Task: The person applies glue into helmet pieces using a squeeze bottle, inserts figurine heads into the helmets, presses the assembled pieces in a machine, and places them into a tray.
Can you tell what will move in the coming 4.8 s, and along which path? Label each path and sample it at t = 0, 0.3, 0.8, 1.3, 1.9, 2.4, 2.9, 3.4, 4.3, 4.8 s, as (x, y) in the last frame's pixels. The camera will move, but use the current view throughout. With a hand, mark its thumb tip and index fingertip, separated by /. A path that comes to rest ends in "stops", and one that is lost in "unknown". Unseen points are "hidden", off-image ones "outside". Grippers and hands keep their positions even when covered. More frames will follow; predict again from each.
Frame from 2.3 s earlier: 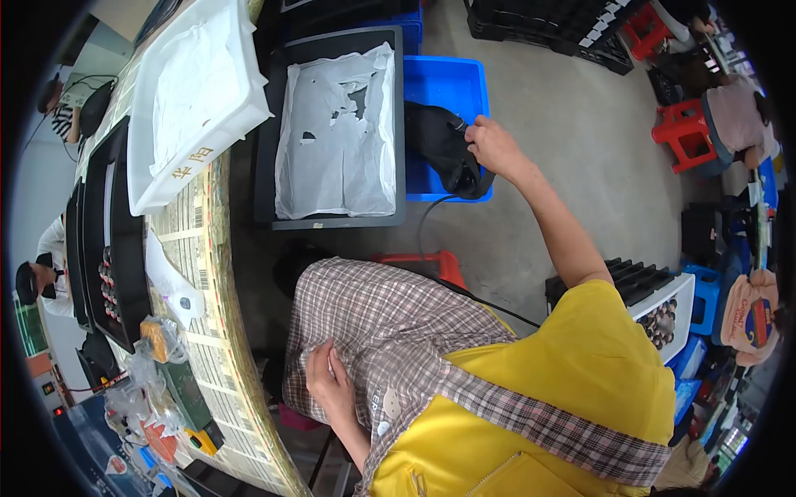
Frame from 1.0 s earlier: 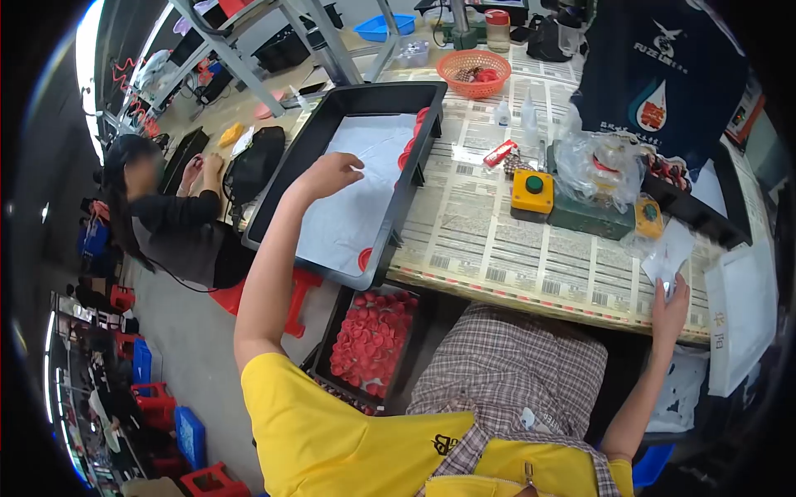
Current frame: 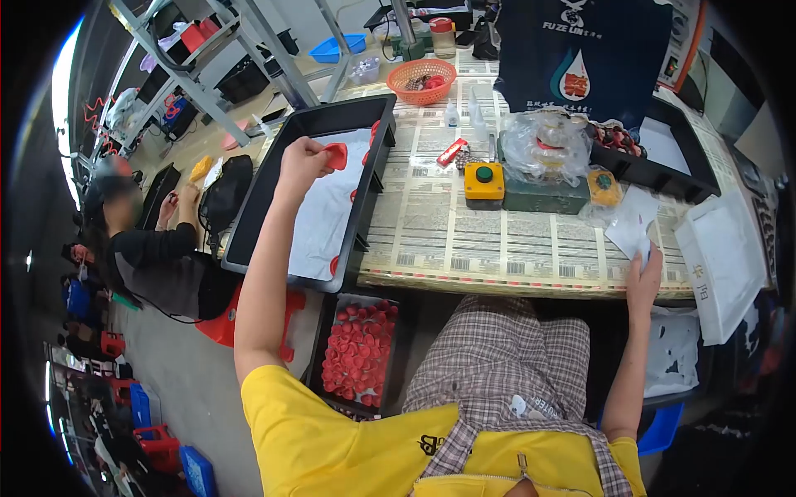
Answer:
white glue squeeze bottle: (643, 250) (644, 265) (626, 304) (596, 303) (591, 300) (591, 300) (589, 305) (598, 303) (596, 295) (585, 308)
red helmet piece: (335, 157) (458, 233) (567, 266) (560, 273) (563, 274) (566, 275) (567, 275) (564, 268) (563, 264) (559, 262)
left hand: (329, 154)/(327, 152) (459, 230)/(457, 210) (557, 258)/(569, 253) (543, 260)/(560, 257) (549, 259)/(562, 252) (550, 262)/(563, 252) (554, 262)/(564, 250) (551, 259)/(558, 243) (549, 259)/(556, 239) (544, 258)/(554, 234)
right hand: (641, 254)/(650, 242) (636, 268)/(643, 253) (621, 318)/(636, 305) (605, 321)/(615, 312) (604, 319)/(612, 310) (604, 320)/(612, 309) (603, 320)/(610, 313) (606, 321)/(616, 312) (605, 318)/(614, 308) (590, 322)/(602, 316)

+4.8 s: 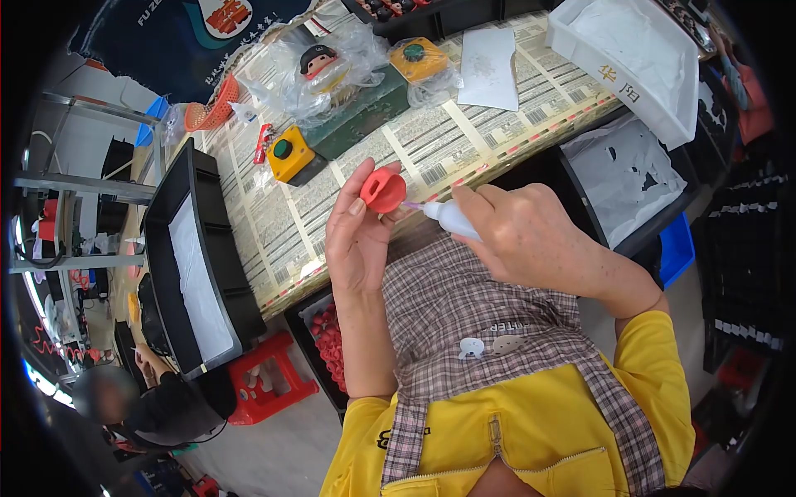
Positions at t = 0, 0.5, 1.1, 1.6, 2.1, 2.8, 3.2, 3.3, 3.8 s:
white glue squeeze bottle: (455, 219) (465, 216) (504, 93) (510, 103) stops
red helmet piece: (383, 190) (390, 190) (394, 169) (375, 163) (375, 164) (415, 154) (437, 173) stops
black-haired figurine head: hidden hidden (642, 86) (642, 86) (638, 78) (612, 54) (459, 164) (451, 168) (454, 175)
left hand: (357, 201)/(367, 160) (365, 201)/(376, 161) (371, 172)/(375, 140) (360, 167)/(361, 136) (359, 169)/(361, 137) (394, 162)/(394, 131) (422, 185)/(422, 149) (421, 189)/(422, 153) (429, 192)/(429, 154)
right hand: (473, 232)/(483, 216) (478, 228)/(487, 207) (502, 116)/(523, 80) (660, 81)/(661, 73) (639, 82)/(643, 74) (615, 78)/(606, 42) (473, 192)/(463, 139) (466, 195)/(457, 145) (465, 200)/(451, 156)

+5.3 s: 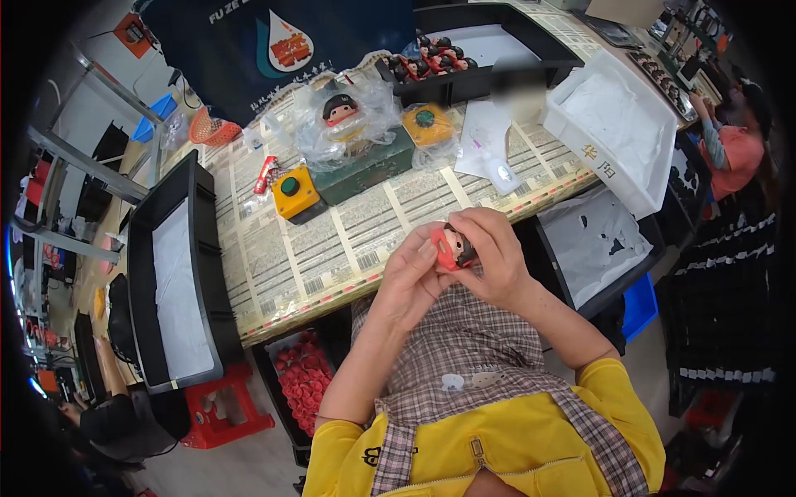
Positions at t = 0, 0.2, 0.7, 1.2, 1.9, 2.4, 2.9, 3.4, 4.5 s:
red helmet piece: (443, 251) (419, 246) (296, 192) (331, 111) (337, 111) (340, 111) (349, 114) hidden hidden
black-haired figurine head: (460, 246) (436, 244) (301, 176) (330, 102) hidden hidden (345, 104) hidden hidden
figurine head in red helmet: (340, 111) (340, 111) (336, 110) (411, 38) (434, 36) (439, 25) hidden hidden hidden
white plastic tray with paper liner: (614, 127) (614, 127) (614, 127) (614, 127) (614, 127) (614, 127) (614, 127) (617, 126) (674, 298)
left hand: (429, 241)/(446, 225) (408, 237)/(422, 215) (295, 186)/(286, 159) (329, 113)/(320, 108) (328, 135)/(330, 130) (336, 127)/(331, 113) (348, 231)/(346, 203) (397, 252)/(392, 241) (386, 259)/(388, 245)
right hand: (452, 265)/(457, 220) (430, 266)/(424, 218) (338, 126)/(338, 108) (385, 48)/(394, 37) (429, 33)/(438, 37) (437, 25)/(439, 21) (429, 143)/(425, 120) (657, 169)/(658, 173) (698, 373)/(698, 354)

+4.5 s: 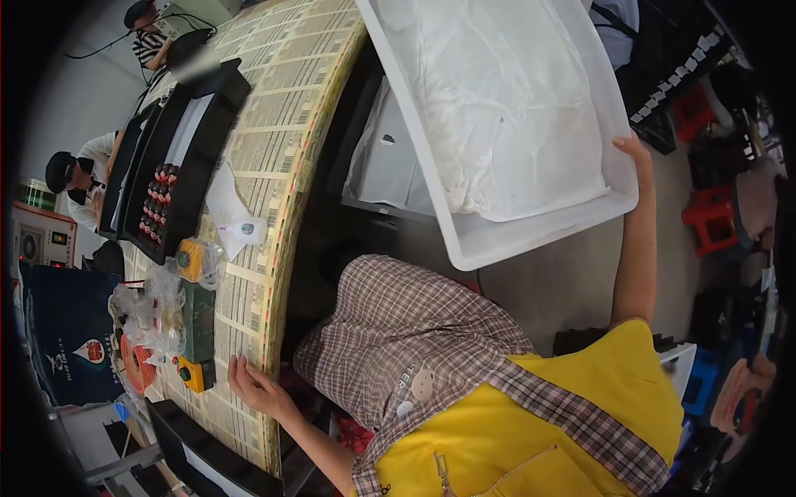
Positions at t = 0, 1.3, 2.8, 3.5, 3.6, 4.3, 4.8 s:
white plastic tray with paper liner: (504, 112) (600, 204) (399, 123) stops
left hand: (246, 368)/(241, 358) (382, 258)/(381, 247) (359, 187)/(339, 193) (358, 192)/(348, 197) (358, 198)/(347, 201) (335, 349)/(331, 342) (318, 276)/(315, 261)
right hand: (619, 140)/(601, 119) (644, 257)/(634, 252) (449, 158)/(451, 149) (446, 160)/(451, 155) (454, 156)/(463, 144) (279, 125)/(273, 102) (313, 65)/(315, 61)

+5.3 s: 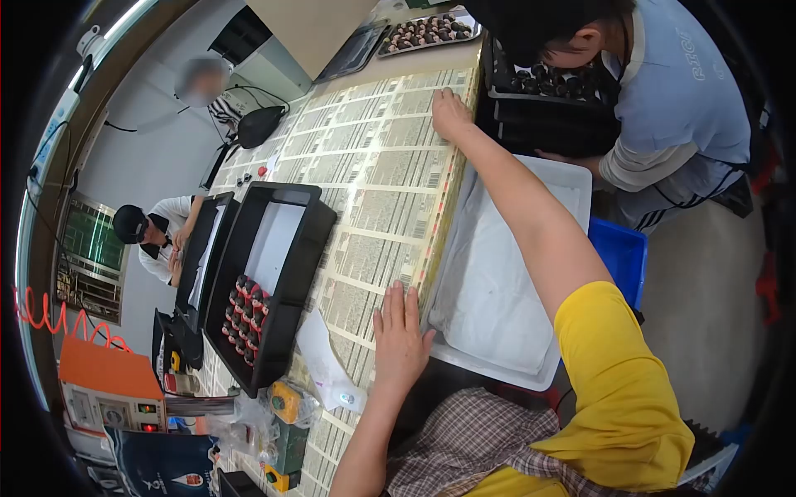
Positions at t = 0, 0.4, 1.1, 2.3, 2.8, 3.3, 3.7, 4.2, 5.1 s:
metal tray of figurine heads: (429, 34) (429, 34) (435, 33) (425, 152) (421, 146) (401, 222) (402, 229) (409, 217) (386, 267)
left hand: (427, 333)/(410, 291) (430, 332)/(411, 288) (428, 336)/(413, 291) (438, 398)/(428, 374) (431, 459)/(427, 447) (433, 470)/(430, 462) (389, 482)/(384, 476) (278, 334)/(265, 334) (281, 390)/(263, 378)
right hand: (440, 111)/(442, 98) (454, 69)/(456, 58) (447, 54)/(448, 50) (450, 172)/(454, 159) (489, 168)/(490, 166) (427, 300)/(436, 290) (506, 200)/(507, 202) (493, 148)/(490, 163) (481, 304)/(470, 292)

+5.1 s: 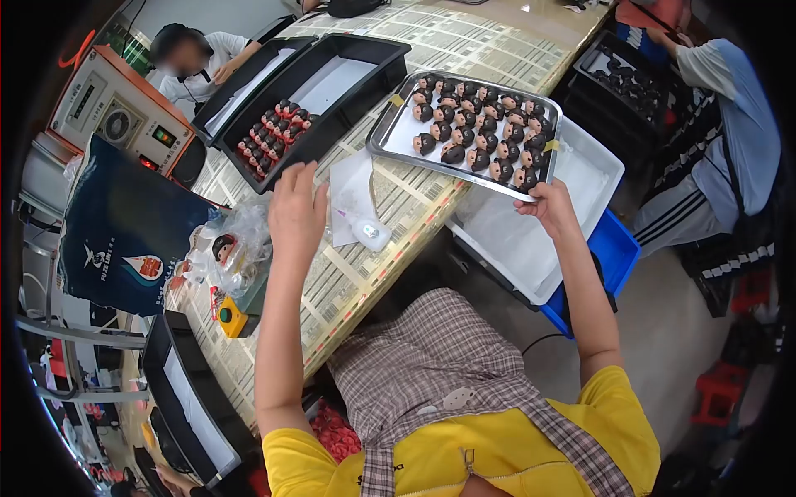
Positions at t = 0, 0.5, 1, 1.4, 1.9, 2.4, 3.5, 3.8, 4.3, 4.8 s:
white glue squeeze bottle: (367, 230) (367, 230) (367, 230) (367, 230) (367, 230) (367, 231) (320, 353) (311, 354) stops
metal tray of figurine heads: (466, 130) (440, 151) (432, 156) stops
red helmet piece: hidden hidden (221, 453) (234, 441) (190, 446) (283, 345) (277, 352) stops
left hand: (322, 187)/(312, 166) (271, 376)/(258, 364) (194, 466)/(188, 461) (231, 439)/(228, 428) (194, 441)/(190, 436) (281, 340)/(281, 324) (256, 355)/(274, 333) stops
right hand: (533, 190)/(523, 181) (494, 216)/(486, 214) (472, 236)/(461, 238) (435, 230)/(433, 224) (372, 235)/(373, 208) (360, 249)/(366, 217) (316, 374)/(314, 357) (310, 373)/(298, 354) (305, 374)/(302, 360) (307, 372)/(305, 360)

